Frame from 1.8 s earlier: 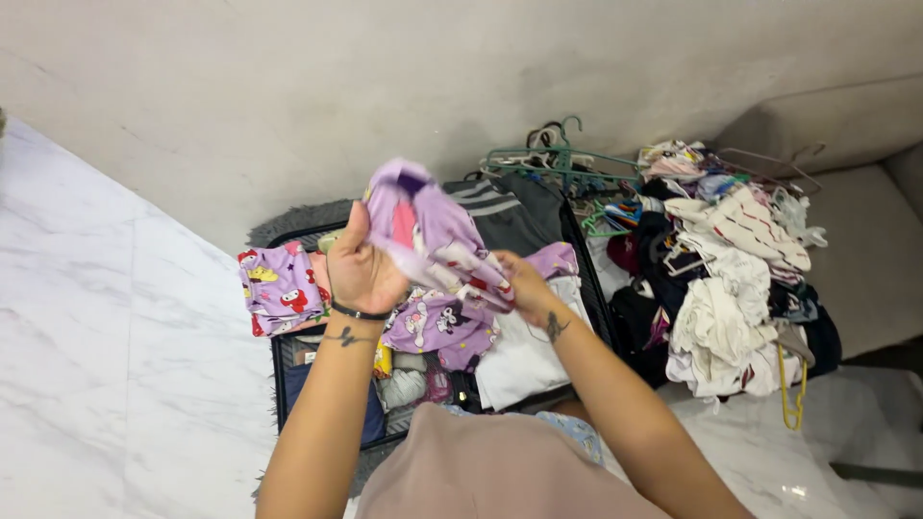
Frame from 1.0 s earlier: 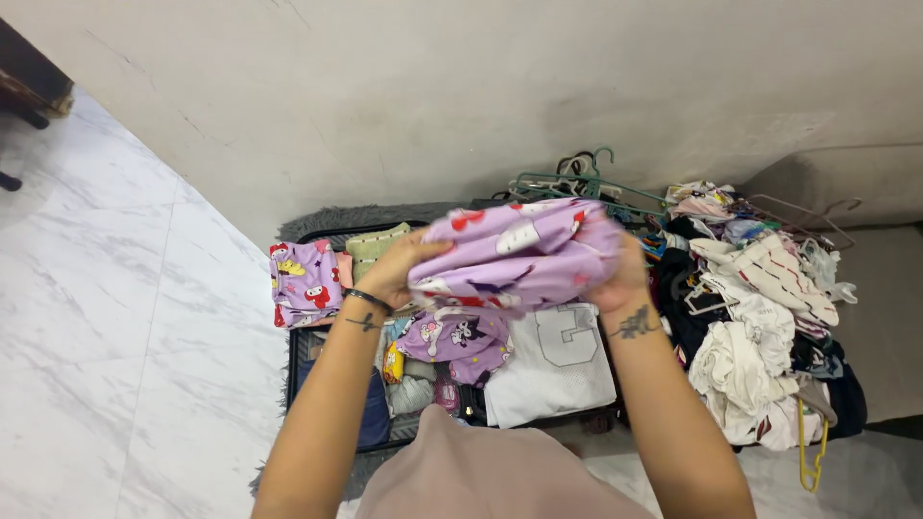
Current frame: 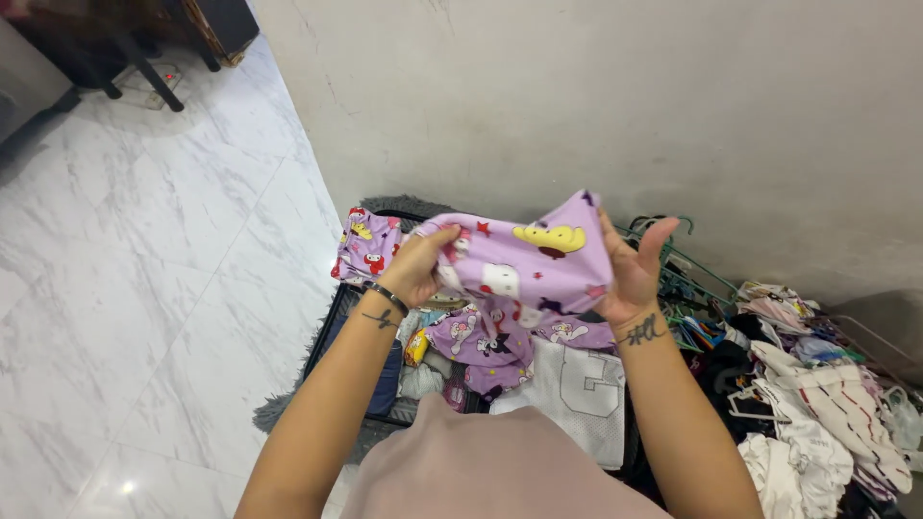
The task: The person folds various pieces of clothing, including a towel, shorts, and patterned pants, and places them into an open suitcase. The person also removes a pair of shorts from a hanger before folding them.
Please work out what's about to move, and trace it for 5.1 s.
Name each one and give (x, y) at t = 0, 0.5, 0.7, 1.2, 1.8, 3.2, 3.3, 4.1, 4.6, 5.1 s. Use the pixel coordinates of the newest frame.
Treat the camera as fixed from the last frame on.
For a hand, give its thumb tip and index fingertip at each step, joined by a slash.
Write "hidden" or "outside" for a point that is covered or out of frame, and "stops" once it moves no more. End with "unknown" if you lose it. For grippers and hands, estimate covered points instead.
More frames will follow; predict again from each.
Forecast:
lilac cartoon-print camisole: (522, 259) (574, 245) (584, 259) (581, 253) (525, 262) (511, 280) (517, 261) (515, 292) (527, 316) (483, 314)
left hand: (457, 226)/(467, 228) (509, 237)/(517, 235) (505, 231)/(507, 230) (521, 198)/(520, 210) (532, 246)/(523, 218) (429, 258)/(419, 253) (432, 244)/(426, 241) (482, 219)/(493, 202) (495, 260)/(509, 182) (443, 277)/(429, 250)
right hand: (660, 225)/(575, 197) (664, 222)/(669, 187) (665, 226)/(670, 192) (680, 227)/(679, 219) (551, 220)/(538, 212) (633, 192)/(626, 174) (621, 208)/(611, 191) (639, 247)/(638, 221) (600, 323)/(641, 266) (595, 320)/(601, 284)

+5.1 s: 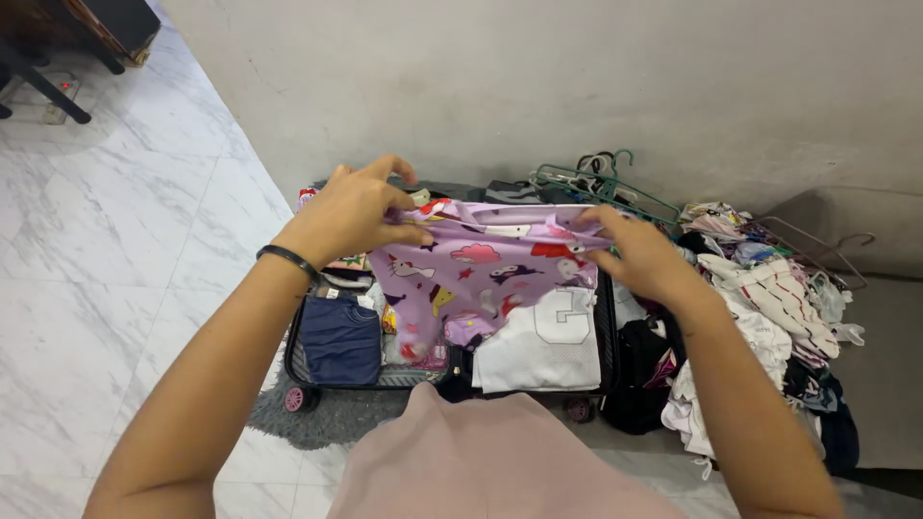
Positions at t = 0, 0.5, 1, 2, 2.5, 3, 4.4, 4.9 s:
lilac cartoon-print camisole: (476, 271) (487, 235) (498, 286) (487, 279) (501, 234) (596, 251) (349, 283) (315, 216)
left hand: (432, 240)/(413, 217) (386, 214)/(367, 204) (413, 232)/(401, 230) (415, 236)/(411, 229) (423, 256)/(420, 226) (503, 348)/(554, 283) (361, 299)/(333, 247) (320, 260)/(270, 259)
right hand: (581, 259)/(581, 224) (603, 251)/(628, 231) (605, 248)/(618, 240) (588, 261)/(586, 229) (595, 263)/(590, 240) (635, 215)/(632, 215) (512, 317)/(511, 314) (560, 385)/(559, 384)

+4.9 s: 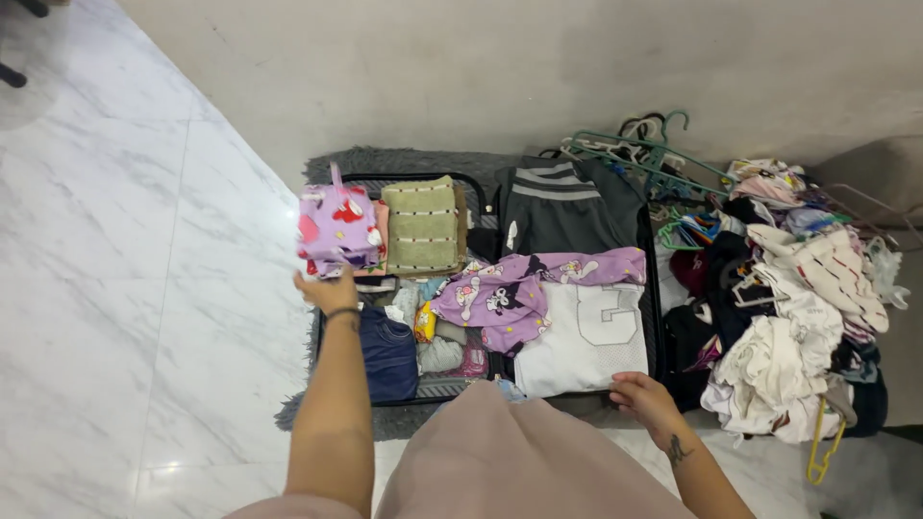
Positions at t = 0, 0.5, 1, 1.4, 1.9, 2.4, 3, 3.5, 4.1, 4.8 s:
purple cartoon-print pants: (508, 296) (503, 293) (542, 279) (630, 319) (688, 273) (678, 360) (682, 259) (681, 239) (714, 234) (569, 179)
left hand: (348, 263)/(293, 265) (328, 344)/(301, 327) (479, 268)/(502, 278) (629, 225)/(651, 200) (599, 143)/(588, 83) (631, 196)/(544, 157) (610, 121)/(581, 58) (599, 57)/(596, 1) (742, 12)/outside outside
right hand: (615, 383)/(612, 379) (517, 323)/(517, 309) (586, 273)/(605, 267) (653, 264)/(694, 173) (775, 157)/(804, 126) (871, 161)/(846, 161) (868, 134)/(841, 125) (878, 100)/(869, 97) (767, 164)/(779, 129) (633, 181)/(627, 143)

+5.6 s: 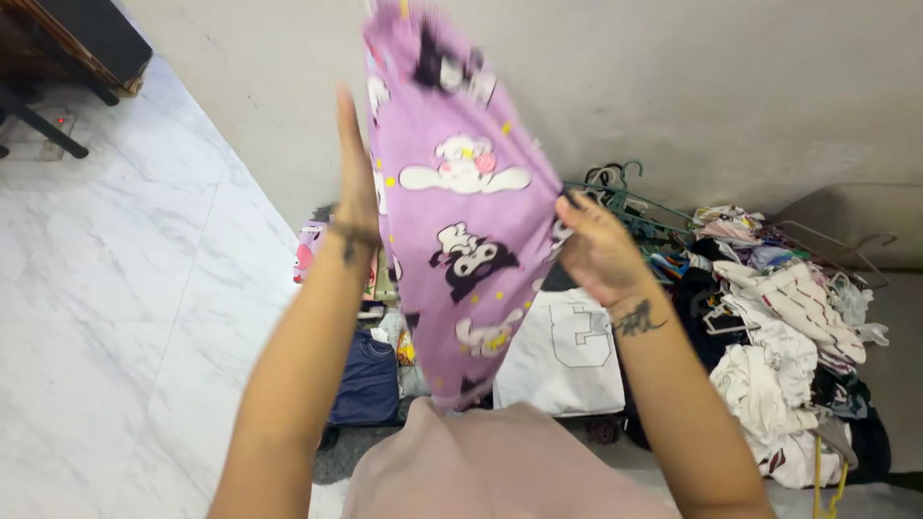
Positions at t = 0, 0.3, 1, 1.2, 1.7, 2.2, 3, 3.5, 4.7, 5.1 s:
purple cartoon-print pants: (459, 209) (462, 305) (479, 337) (496, 331) (552, 330) (511, 313) (382, 315) (313, 217) (338, 266) (338, 266)
cream towel with red and navy stripes: (796, 306) (796, 306) (796, 306) (796, 306) (796, 306) (796, 306) (796, 306) (796, 306) (796, 306) (819, 312)
left hand: (345, 102)/(436, 94) (416, 262)/(428, 261) (450, 323)/(441, 300) (460, 334)/(494, 307) (589, 406)/(624, 337) (476, 342)/(486, 262) (361, 319)/(366, 315) (285, 227)/(292, 225) (525, 345)/(514, 327) (545, 378)/(533, 360)
right hand: (555, 219)/(540, 202) (516, 266)/(518, 266) (518, 292)/(511, 272) (518, 273)/(514, 250) (543, 314)/(565, 305) (529, 297)/(510, 277) (452, 335)/(447, 335) (525, 403)/(521, 402) (771, 352)/(765, 336) (758, 317)/(753, 316)

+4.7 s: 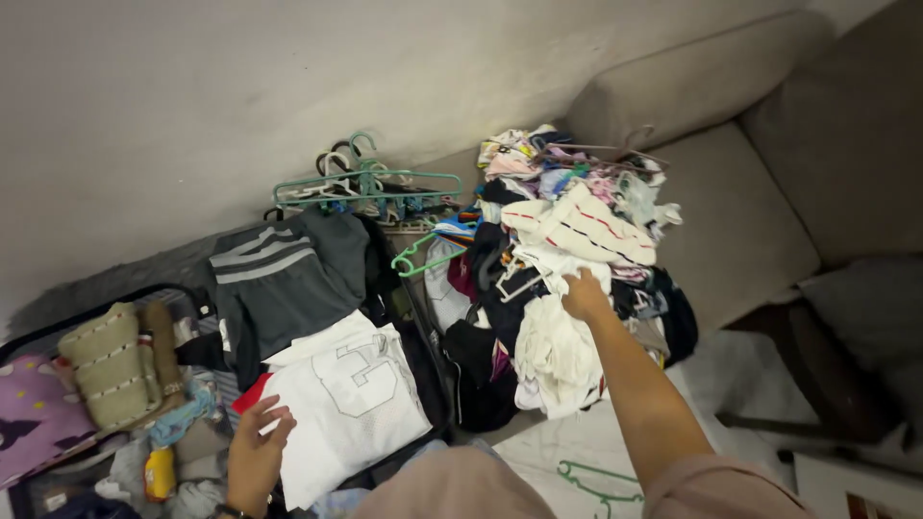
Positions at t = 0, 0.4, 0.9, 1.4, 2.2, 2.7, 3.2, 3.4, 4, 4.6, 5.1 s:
cream towel with red and navy stripes: (584, 228) (602, 225) (484, 291) (367, 431) outside outside outside outside outside (179, 453) (178, 429)
white plastic hanger: hidden hidden hidden (486, 319) (459, 257) (397, 162) (401, 169) stops
left hand: (289, 421)/(276, 401) (328, 444)/(313, 426) (430, 353)/(446, 345) (330, 439)/(351, 405) outside (86, 510)/(120, 449) (111, 517)/(138, 451) outside/(174, 459) outside outside/(197, 503) outside
right hand: (562, 292)/(555, 275) (552, 250)/(551, 247) (431, 393)/(414, 380) (493, 294)/(490, 298) (458, 303)/(461, 302) (400, 179)/(413, 163) (311, 366)/(302, 366) (317, 394)/(282, 354) (266, 406)/(271, 398) (330, 451)/(290, 464) (255, 243)/(250, 185)

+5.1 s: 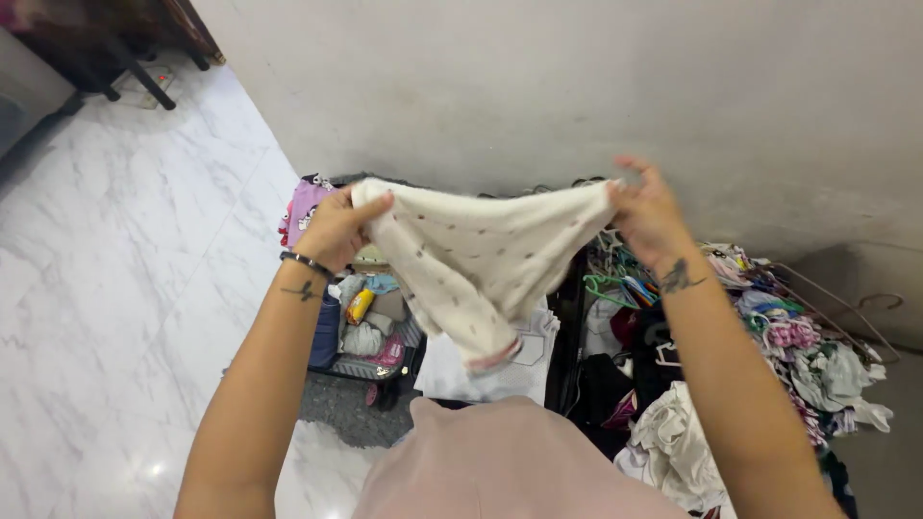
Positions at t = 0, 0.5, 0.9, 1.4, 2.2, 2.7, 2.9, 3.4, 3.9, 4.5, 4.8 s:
cream towel with red and navy stripes: (483, 259) (540, 139) (581, 148) (565, 150) (529, 240) (544, 171) (520, 205) (415, 320) (382, 292) (384, 303) (365, 186)
left hand: (389, 200)/(393, 193) (438, 89)/(410, 65) (487, 70)/(477, 47) (453, 92)/(439, 81) (536, 101)/(535, 108) (499, 144)/(476, 142) (464, 131)/(439, 133) (373, 309)/(402, 303) (356, 327)/(350, 299) (372, 288)/(378, 268) (345, 193)/(351, 181)
right hand: (602, 183)/(610, 155) (686, 72)/(693, 46) (740, 68)/(750, 42) (739, 70)/(743, 59) (584, 91)/(563, 97) (591, 166)/(610, 121) (562, 243)/(548, 188) (442, 311)/(452, 281) (414, 322)/(421, 303) (411, 336)/(424, 332) (459, 371)/(464, 365)

